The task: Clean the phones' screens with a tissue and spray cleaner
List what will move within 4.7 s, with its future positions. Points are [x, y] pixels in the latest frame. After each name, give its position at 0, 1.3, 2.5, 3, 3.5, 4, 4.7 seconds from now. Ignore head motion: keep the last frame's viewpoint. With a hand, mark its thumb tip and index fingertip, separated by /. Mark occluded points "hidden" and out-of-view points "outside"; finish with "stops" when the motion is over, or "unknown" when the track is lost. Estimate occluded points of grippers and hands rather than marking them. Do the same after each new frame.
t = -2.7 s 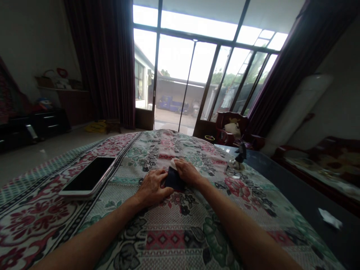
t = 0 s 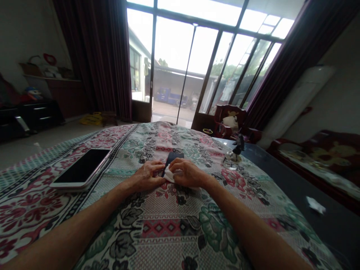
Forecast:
dark blue smartphone: [173, 163] [175, 167] [177, 174] [175, 176] [175, 176] [178, 172] [174, 174]
white tissue: [169, 175] [178, 155] [183, 161] [187, 168] [190, 168] [167, 170] [185, 161]
left hand: [164, 180]/[168, 169] [163, 176]/[169, 170] [160, 180]/[167, 176] [169, 186]/[166, 173] [168, 188]/[165, 170] [167, 189]/[163, 172] [165, 187]/[161, 169]
right hand: [176, 177]/[169, 176] [183, 157]/[179, 159] [189, 165]/[184, 162] [193, 172]/[189, 169] [195, 171]/[190, 167] [171, 176]/[167, 177] [188, 165]/[186, 161]

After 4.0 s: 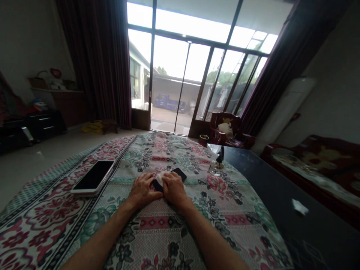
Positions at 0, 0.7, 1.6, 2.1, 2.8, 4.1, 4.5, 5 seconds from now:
dark blue smartphone: [170, 179] [166, 181] [169, 178] [166, 181] [166, 181] [163, 180] [162, 180] [157, 180]
white tissue: [160, 178] [176, 169] [157, 184] [177, 173] [177, 171] [175, 172] [173, 171] [164, 177]
left hand: [160, 194]/[157, 180] [158, 192]/[156, 177] [153, 192]/[156, 180] [158, 194]/[156, 179] [159, 193]/[158, 179] [154, 191]/[154, 175] [155, 190]/[155, 176] [148, 191]/[149, 176]
right hand: [164, 183]/[160, 183] [179, 173]/[177, 169] [164, 189]/[160, 188] [180, 176]/[178, 175] [179, 174]/[176, 173] [180, 175]/[178, 173] [177, 173]/[174, 172] [168, 180]/[165, 180]

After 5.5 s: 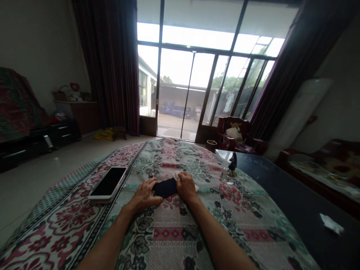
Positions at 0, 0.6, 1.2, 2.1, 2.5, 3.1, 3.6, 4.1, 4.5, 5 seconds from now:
white tissue: [177, 176] [179, 184] [178, 180] [178, 178] [164, 182] [162, 184] [176, 179] [166, 184] [178, 177] [177, 178]
right hand: [180, 179]/[177, 178] [183, 188]/[179, 185] [182, 184]/[178, 183] [181, 181]/[177, 179] [167, 186]/[162, 186] [166, 190]/[162, 190] [180, 182]/[175, 180] [170, 189]/[165, 189] [182, 180]/[177, 177] [181, 181]/[177, 180]

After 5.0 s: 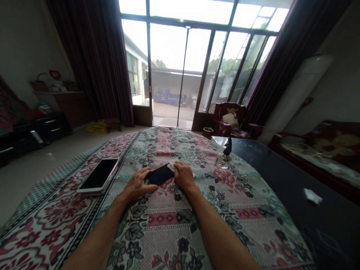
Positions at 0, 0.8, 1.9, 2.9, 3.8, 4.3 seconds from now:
white tissue: [172, 166] [154, 173] [158, 181] [155, 181] [175, 175] [170, 172]
right hand: [176, 168]/[171, 167] [157, 178]/[153, 175] [163, 189]/[153, 187] [160, 187]/[150, 186] [179, 176]/[173, 177] [174, 174]/[169, 174]

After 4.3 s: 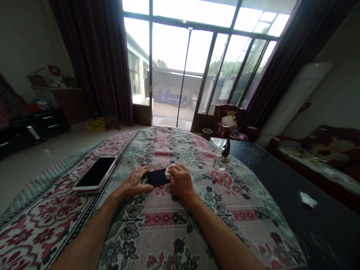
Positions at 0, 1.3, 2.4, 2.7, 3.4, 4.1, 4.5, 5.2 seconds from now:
white tissue: [168, 172] [181, 171] [155, 182] [175, 177] [154, 177] [176, 178] [168, 172] [170, 169]
right hand: [172, 174]/[167, 174] [184, 172]/[180, 173] [158, 186]/[152, 187] [177, 177]/[175, 181] [155, 185]/[148, 184] [179, 176]/[176, 181] [171, 173]/[166, 174] [173, 172]/[168, 172]

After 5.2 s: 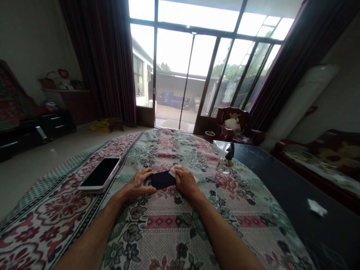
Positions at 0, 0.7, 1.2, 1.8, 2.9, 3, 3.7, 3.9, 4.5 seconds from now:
dark blue smartphone: [166, 179] [167, 180] [171, 179] [169, 183] [169, 181] [169, 180] [171, 173] stops
white tissue: [173, 171] [179, 170] [167, 175] [171, 170] [172, 170] [171, 168] [167, 181] [168, 183] [177, 179]
left hand: [153, 189]/[154, 175] [159, 194]/[156, 177] [168, 196]/[161, 182] [161, 190]/[161, 182] [159, 188]/[163, 182] [160, 187]/[163, 180] stops
right hand: [176, 174]/[171, 174] [183, 172]/[178, 171] [170, 179]/[166, 179] [173, 172]/[170, 174] [176, 173]/[170, 174] [175, 170]/[169, 171] [170, 187]/[162, 184] [172, 190]/[163, 187] [181, 183]/[173, 182]

